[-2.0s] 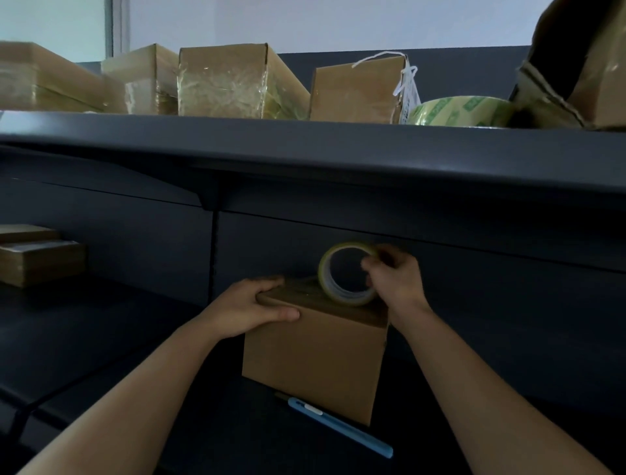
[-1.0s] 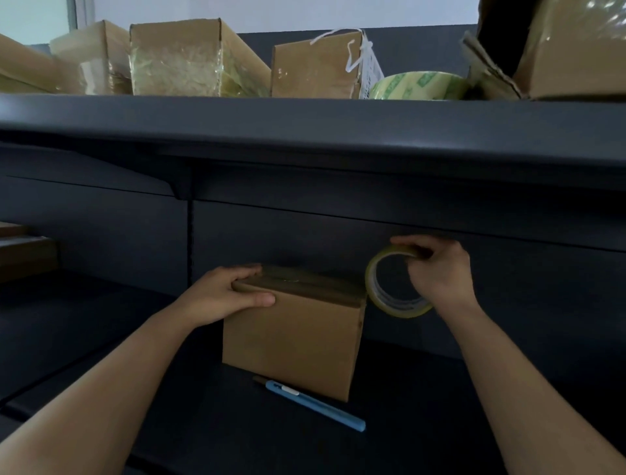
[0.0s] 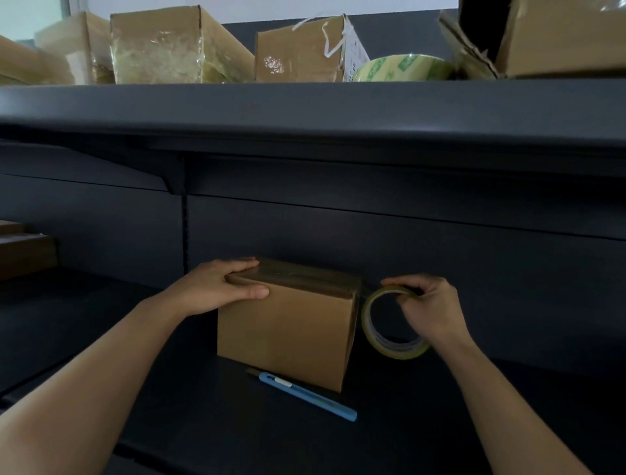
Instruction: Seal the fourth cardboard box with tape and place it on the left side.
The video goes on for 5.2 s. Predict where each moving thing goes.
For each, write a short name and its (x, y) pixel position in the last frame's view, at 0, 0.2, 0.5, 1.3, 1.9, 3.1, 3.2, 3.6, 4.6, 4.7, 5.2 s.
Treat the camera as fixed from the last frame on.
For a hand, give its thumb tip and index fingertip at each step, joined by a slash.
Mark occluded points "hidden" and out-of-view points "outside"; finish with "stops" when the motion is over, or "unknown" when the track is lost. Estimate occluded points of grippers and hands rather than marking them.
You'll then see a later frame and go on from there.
brown cardboard box with shipping label: (289, 325) (288, 325) (296, 336) (291, 321) (278, 290) (269, 289) (269, 289) (270, 289) (260, 302) (260, 303) (263, 294)
yellowish roll of clear tape: (396, 322) (387, 328) (385, 329) (370, 297) (333, 208) (368, 268) (366, 270) (363, 282) (312, 273) (310, 273) (339, 298)
left hand: (272, 290)/(264, 260) (276, 285)/(268, 263) (360, 319)/(346, 266) (349, 301)/(342, 246) (311, 227)/(294, 211) (269, 220)/(260, 223) (272, 222)/(258, 224) (267, 223)/(267, 223) (300, 225)/(301, 225) (296, 227)/(297, 225) (290, 227)/(292, 224)
right hand: (400, 295)/(379, 281) (392, 301)/(371, 287) (389, 302)/(368, 287) (373, 302)/(382, 273) (329, 218)/(341, 208) (364, 245)/(347, 233) (361, 247)/(342, 232) (354, 257)/(335, 242) (307, 245)/(305, 224) (306, 246)/(314, 220) (320, 279)/(331, 254)

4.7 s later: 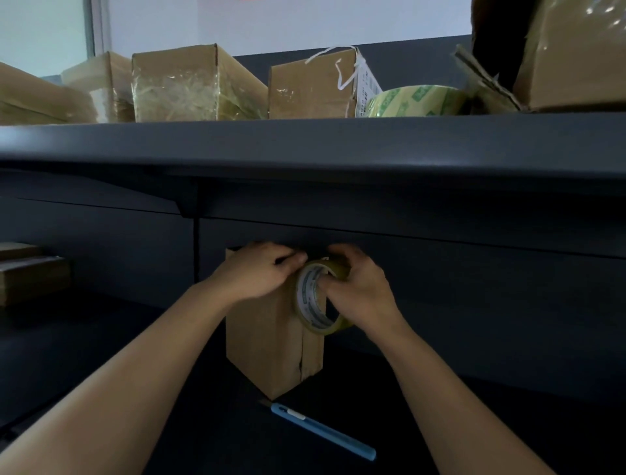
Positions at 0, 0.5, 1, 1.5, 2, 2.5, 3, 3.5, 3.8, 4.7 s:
brown cardboard box with shipping label: (272, 328) (275, 319) (276, 322) (286, 309) (293, 318) (294, 336) (296, 342) (299, 340) stops
yellowish roll of clear tape: (323, 297) (353, 324) (357, 340) (349, 310) (331, 262) (313, 264) (315, 266) (347, 269) (371, 279) (399, 328)
left hand: (308, 250)/(309, 247) (302, 250)/(304, 246) (299, 300)/(306, 246) (294, 259)/(294, 222) (267, 263)/(259, 245) (266, 277)/(256, 264) (305, 307)/(292, 282) (302, 311)/(290, 272) (301, 310)/(289, 272) (302, 309)/(296, 275)
right hand: (319, 270)/(326, 242) (334, 304)/(344, 277) (333, 318)/(336, 293) (335, 299)/(344, 260) (338, 274)/(346, 267) (321, 262)/(330, 269) (324, 269)/(328, 261) (354, 248)/(353, 232) (377, 256)/(364, 235) (397, 300)/(376, 291)

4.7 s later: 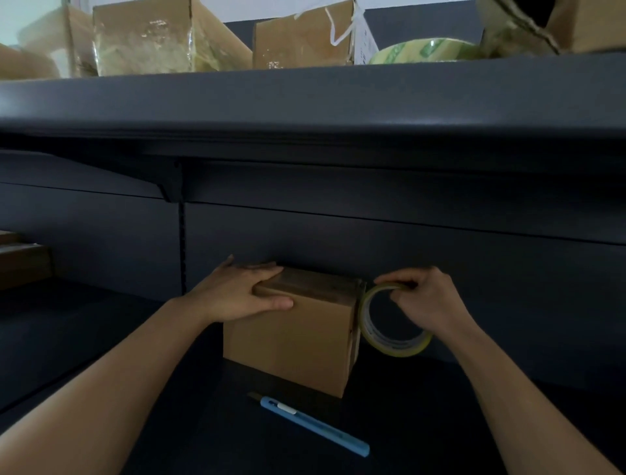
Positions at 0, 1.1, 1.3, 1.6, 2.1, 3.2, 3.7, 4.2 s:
brown cardboard box with shipping label: (293, 330) (286, 322) (292, 308) (284, 323) (265, 338) (202, 334) (195, 334) (196, 313)
yellowish roll of clear tape: (395, 319) (365, 275) (354, 240) (353, 267) (355, 377) (238, 393) (194, 406) (207, 388)
left hand: (293, 300)/(288, 264) (329, 262)/(329, 241) (315, 238)/(315, 226) (309, 272)/(320, 253) (289, 308)/(312, 280) (238, 300)/(246, 278) (222, 312)/(234, 275) (173, 386)/(199, 340)
right hand: (394, 290)/(372, 281) (364, 282)/(373, 251) (350, 247)/(366, 219) (352, 265)/(353, 217) (349, 359)/(326, 324) (197, 393)/(230, 318) (143, 443)/(198, 332) (270, 423)/(274, 381)

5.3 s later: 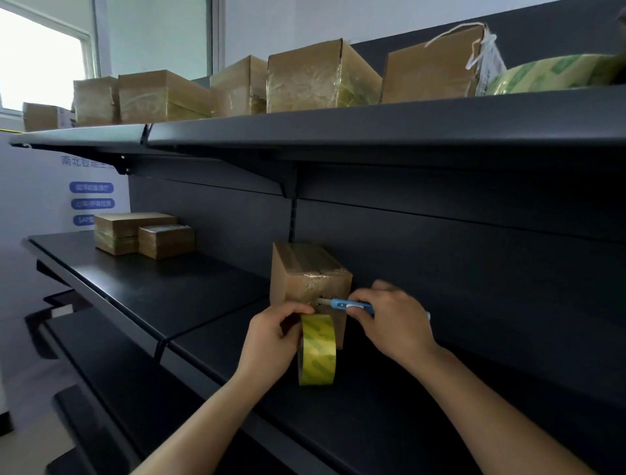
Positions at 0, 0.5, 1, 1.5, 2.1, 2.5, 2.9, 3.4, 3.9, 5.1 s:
brown cardboard box with shipping label: (310, 289) (310, 289) (310, 289) (310, 289) (310, 289) (310, 289) (310, 289) (310, 289) (313, 290) (345, 301)
yellowish roll of clear tape: (317, 350) (314, 349) (318, 350) (315, 353) (312, 357) (303, 360) (257, 353) (252, 358) stops
blue utility knife: (364, 308) (368, 313) (351, 297) (341, 306) (349, 309) (352, 313) (355, 369) (359, 379) stops
left hand: (302, 322)/(316, 310) (301, 322)/(314, 311) (305, 323)/(319, 313) (310, 324)/(323, 315) (316, 308)/(321, 306) (304, 312)/(310, 306) (232, 323)/(246, 317) (215, 321)/(233, 327) (315, 304)/(328, 279) (286, 268)/(289, 284)
right hand: (345, 302)/(344, 295) (345, 311)/(339, 304) (325, 298)/(334, 305) (318, 300)/(326, 312) (318, 303)/(317, 308) (332, 312)/(332, 313) (336, 377)/(348, 368) (319, 309)/(340, 265) (328, 285)/(348, 261) (389, 299)/(413, 308)

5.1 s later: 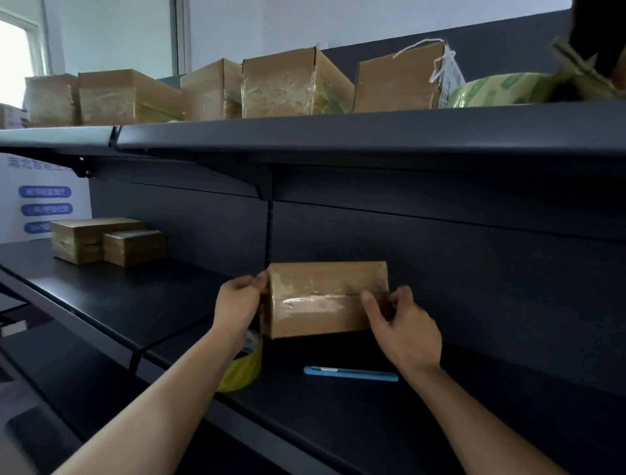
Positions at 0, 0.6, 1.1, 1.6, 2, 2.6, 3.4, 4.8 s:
brown cardboard box with shipping label: (326, 299) (343, 323) (326, 294) (199, 274) (95, 252) (92, 241) (106, 245) (113, 245)
left hand: (265, 270)/(269, 285) (301, 284)/(302, 285) (270, 263)/(274, 262) (170, 250)/(171, 248) (94, 232)/(96, 232) (88, 228)/(91, 227) (103, 238)/(109, 237) (256, 235)/(263, 225)
right hand: (367, 295)/(389, 302) (375, 292)/(378, 300) (366, 261)/(362, 258) (260, 239)/(275, 233) (182, 226)/(202, 222) (154, 227)/(167, 226) (150, 238)/(172, 239) (280, 241)/(311, 240)

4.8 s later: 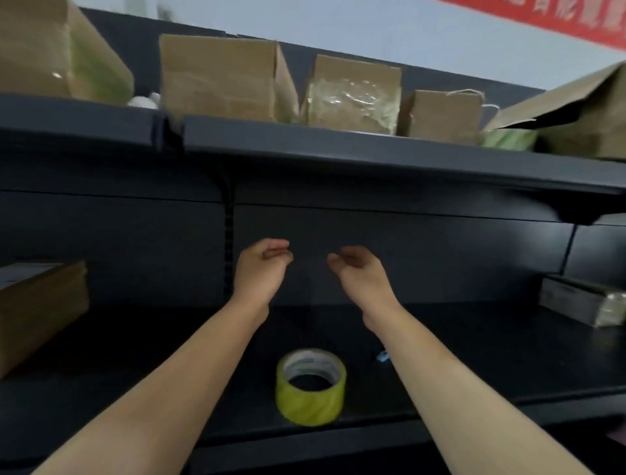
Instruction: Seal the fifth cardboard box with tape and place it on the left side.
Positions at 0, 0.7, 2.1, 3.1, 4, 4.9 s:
small cardboard box with printed marks: (583, 301) (583, 301) (596, 301) (498, 289) (458, 295) (458, 282)
left hand: (290, 250)/(292, 237) (507, 272)/(503, 261) (600, 289)/(576, 283) (510, 297)/(494, 277) (450, 284)/(444, 277) (464, 301)/(460, 276)
right hand: (331, 251)/(342, 244) (543, 269)/(546, 262) outside (535, 297)/(534, 288) (490, 286)/(483, 293) (493, 277)/(472, 277)

